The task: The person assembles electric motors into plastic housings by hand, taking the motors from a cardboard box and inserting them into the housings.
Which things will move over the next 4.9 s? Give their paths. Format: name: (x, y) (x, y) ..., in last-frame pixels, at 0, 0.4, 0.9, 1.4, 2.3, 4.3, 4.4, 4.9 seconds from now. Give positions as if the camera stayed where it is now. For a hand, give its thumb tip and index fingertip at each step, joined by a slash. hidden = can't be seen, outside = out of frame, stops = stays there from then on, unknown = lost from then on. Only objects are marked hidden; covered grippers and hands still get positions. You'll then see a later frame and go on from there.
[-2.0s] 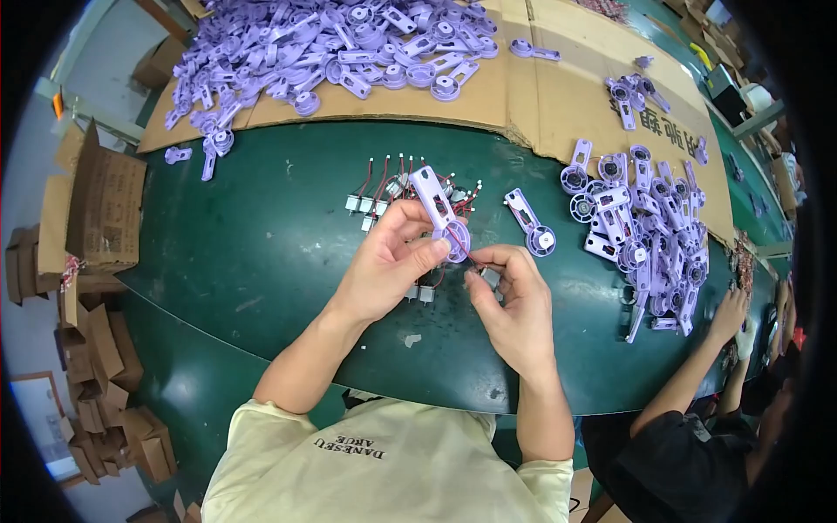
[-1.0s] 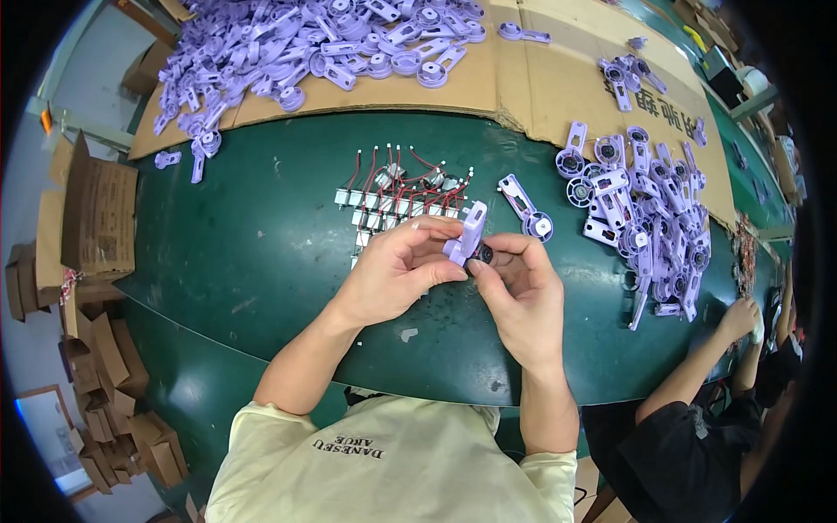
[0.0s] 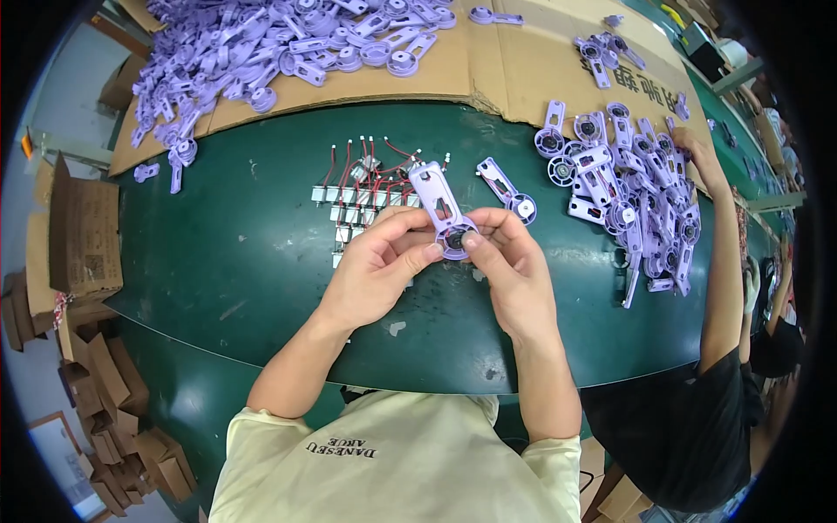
purple plastic housing: (442, 209) (455, 215) (456, 219) (462, 214) (471, 222) hidden hidden hidden
left hand: (435, 247)/(443, 218) (442, 259)/(445, 228) (444, 261)/(450, 231) (441, 261)/(447, 225) (442, 265)/(448, 228) (158, 136)/(146, 144) (176, 124)/(167, 134) (190, 124)/(190, 137)
right hand: (468, 237)/(467, 215) (460, 241)/(467, 224) (460, 241)/(465, 224) (454, 249)/(460, 217) (465, 245)/(465, 223) (476, 209)/(476, 194) stops

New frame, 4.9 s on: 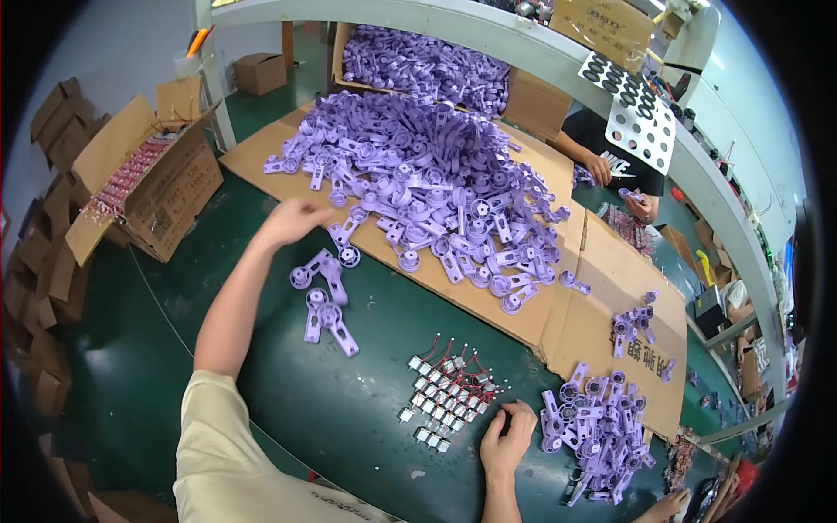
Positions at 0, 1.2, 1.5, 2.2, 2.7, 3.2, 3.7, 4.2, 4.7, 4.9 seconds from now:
bunch of purple plastic housings: (360, 203) (409, 261) (387, 299) (359, 282) stops
purple plastic housing: hidden hidden hidden hidden hidden (459, 385) (469, 385) (479, 393) (499, 409) (501, 410)
left hand: (333, 215)/(319, 220) (445, 257)/(444, 228) (424, 294)/(425, 266) (399, 288)/(398, 259) (416, 319)/(403, 299) (455, 378)/(457, 370) (471, 381)/(476, 378) (483, 411)/(484, 401) (486, 413)/(496, 408) (490, 414)/(499, 409)
right hand: (503, 416)/(507, 409) (503, 405)/(509, 392) (477, 413)/(479, 394) (454, 418)/(462, 403) (450, 399)/(471, 393) (509, 398)/(512, 397) (518, 414)/(520, 411) (502, 432)/(506, 425) (491, 435)/(498, 437) (492, 435)/(496, 439)

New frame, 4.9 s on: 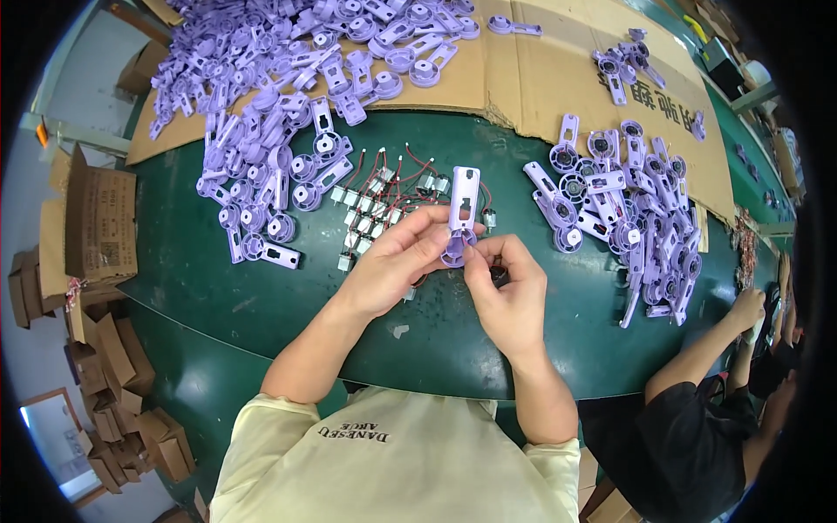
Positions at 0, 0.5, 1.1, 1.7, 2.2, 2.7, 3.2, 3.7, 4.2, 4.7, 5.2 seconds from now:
purple plastic housing: (462, 214) (456, 222) (457, 225) (458, 228) (457, 221) (459, 223) (457, 227) (457, 223) (429, 207) (438, 211) (465, 220)
small motor with red and black wires: (498, 275) (506, 274) (507, 269) (506, 269) (506, 274) (506, 278) (508, 276) (503, 275) (487, 261) (499, 250) (476, 248)
left hand: (441, 227)/(463, 214) (460, 257)/(461, 219) (463, 261)/(466, 230) (463, 263)/(467, 230) (455, 253)/(460, 227) (462, 261)/(465, 231) (467, 266)/(465, 231) (469, 263)/(468, 229) (441, 236)/(436, 197) (446, 245)/(440, 193) (461, 264)/(467, 229)
right hand: (468, 255)/(478, 257) (475, 250)/(478, 248) (476, 251)/(478, 250) (474, 254)/(475, 252) (475, 255)/(477, 251) (477, 255)/(480, 248) (478, 253)/(483, 251) (475, 250)/(483, 247) (483, 265)/(489, 243) (489, 258)/(501, 233) (472, 263)/(487, 240)

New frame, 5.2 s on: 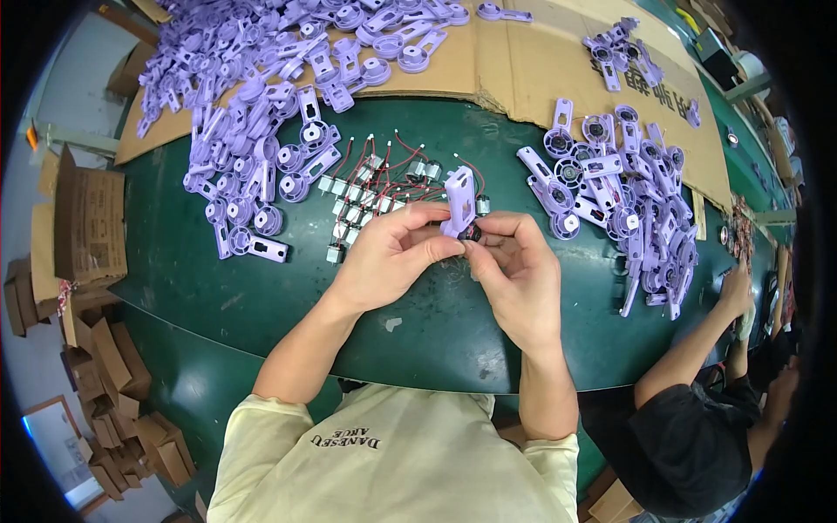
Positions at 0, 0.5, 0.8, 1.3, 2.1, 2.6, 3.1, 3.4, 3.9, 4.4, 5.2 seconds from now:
purple plastic housing: (459, 204) (460, 194) (411, 199) (430, 189) (469, 200) (471, 204) (596, 176) hidden hidden hidden hidden
purple plastic housing: hidden hidden hidden hidden hidden hidden hidden (266, 188) (389, 160) (415, 188) (433, 198)
small motor with red and black wires: (483, 205) (483, 205) (483, 205) (483, 205) (483, 205) (483, 205) (483, 205) (481, 206) (487, 196) (487, 215) (487, 254)
left hand: (456, 250)/(461, 214) (468, 232)/(479, 208) (414, 229)/(425, 211) (441, 223)/(451, 201) (461, 248)/(468, 215) (461, 249)/(469, 218) (321, 169)/(314, 157) (301, 198)/(284, 174) (389, 182)/(409, 155) (419, 207)/(425, 180) (440, 233)/(441, 199)
right hand: (467, 248)/(483, 225) (483, 240)/(489, 220) (442, 242)/(447, 222) (465, 228)/(464, 214) (476, 227)/(484, 209) (474, 229)/(481, 208) (591, 199)/(607, 184) (480, 220)/(485, 212) (473, 185)/(481, 166) (474, 215)/(471, 199) (457, 234)/(463, 226)

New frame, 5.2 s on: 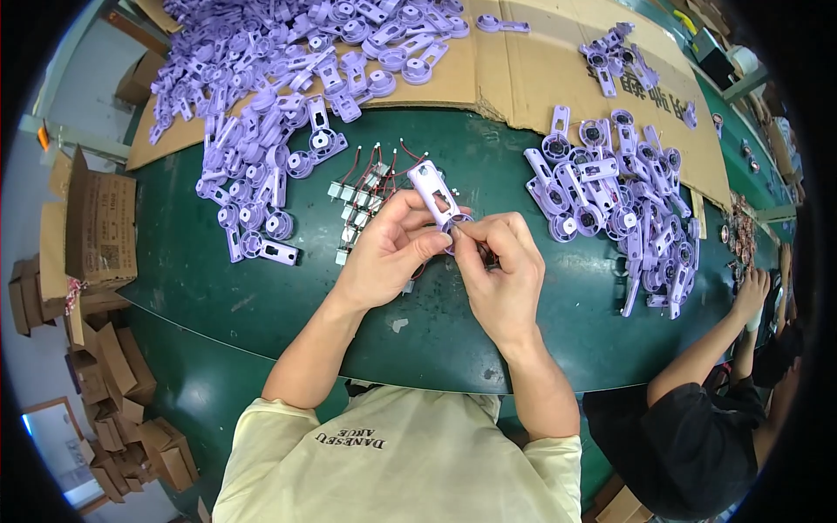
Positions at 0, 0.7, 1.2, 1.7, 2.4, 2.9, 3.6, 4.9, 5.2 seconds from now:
purple plastic housing: (437, 203) (416, 196) (414, 191) (409, 186) (431, 193) (450, 207) (442, 210) (460, 222) (454, 221)
small motor with red and black wires: (488, 255) (487, 252) (475, 262) (474, 235) (475, 238) (467, 233) (454, 237) (460, 249) (457, 250)
left hand: (444, 236)/(444, 204) (418, 208)/(422, 192) (416, 204)/(418, 179) (418, 204)/(414, 183) (428, 212)/(432, 189) (448, 241)/(455, 216) (453, 241)/(463, 215) (469, 266)/(450, 233) (470, 267)/(440, 238)
right hand: (460, 237)/(465, 229) (471, 238)/(475, 215) (452, 283)/(449, 262) (470, 246)/(477, 222) (464, 250)/(479, 237) (463, 243)/(479, 226) (473, 239)/(476, 220) (463, 250)/(470, 227) (457, 253)/(464, 230)

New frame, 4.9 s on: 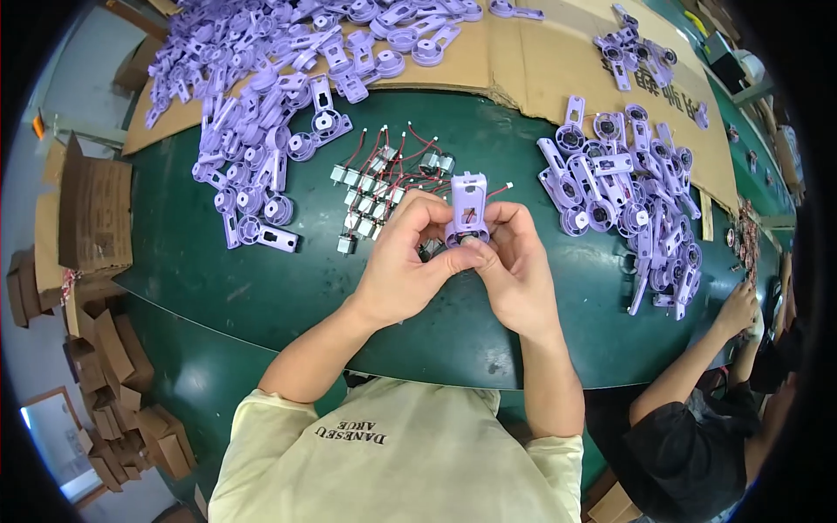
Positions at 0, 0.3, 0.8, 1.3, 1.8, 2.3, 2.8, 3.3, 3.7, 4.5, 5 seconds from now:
purple plastic housing: (468, 211) (461, 209) (598, 180) hidden hidden hidden hidden hidden hidden hidden hidden
purple plastic housing: (268, 235) (268, 235) (266, 235) (264, 235) (402, 189) (433, 194) (459, 202) (452, 200) (457, 206) (415, 183) (464, 211)
small motor with red and black wires: hidden hidden (432, 243) (432, 243) (488, 269) (508, 263) (507, 266) (508, 266) (518, 267) (485, 236) (479, 232)
left hand: (477, 257)/(457, 222) (477, 258)/(447, 227) (301, 207)/(287, 188) (256, 251)/(260, 222) (393, 201)/(413, 179) (451, 211)/(452, 192) (446, 224)/(461, 202) (460, 240)/(459, 199) (464, 246)/(464, 207) (423, 202)/(421, 178) (462, 243)/(463, 208)
right hand: (470, 240)/(478, 216) (464, 243)/(472, 220) (591, 203)/(607, 181) (465, 214)/(452, 210) (480, 222)/(479, 210) (472, 234)/(481, 231) (474, 236)/(492, 238) (477, 234)/(490, 238) (485, 238)/(494, 245) (477, 248)/(486, 224) (473, 245)/(488, 220)

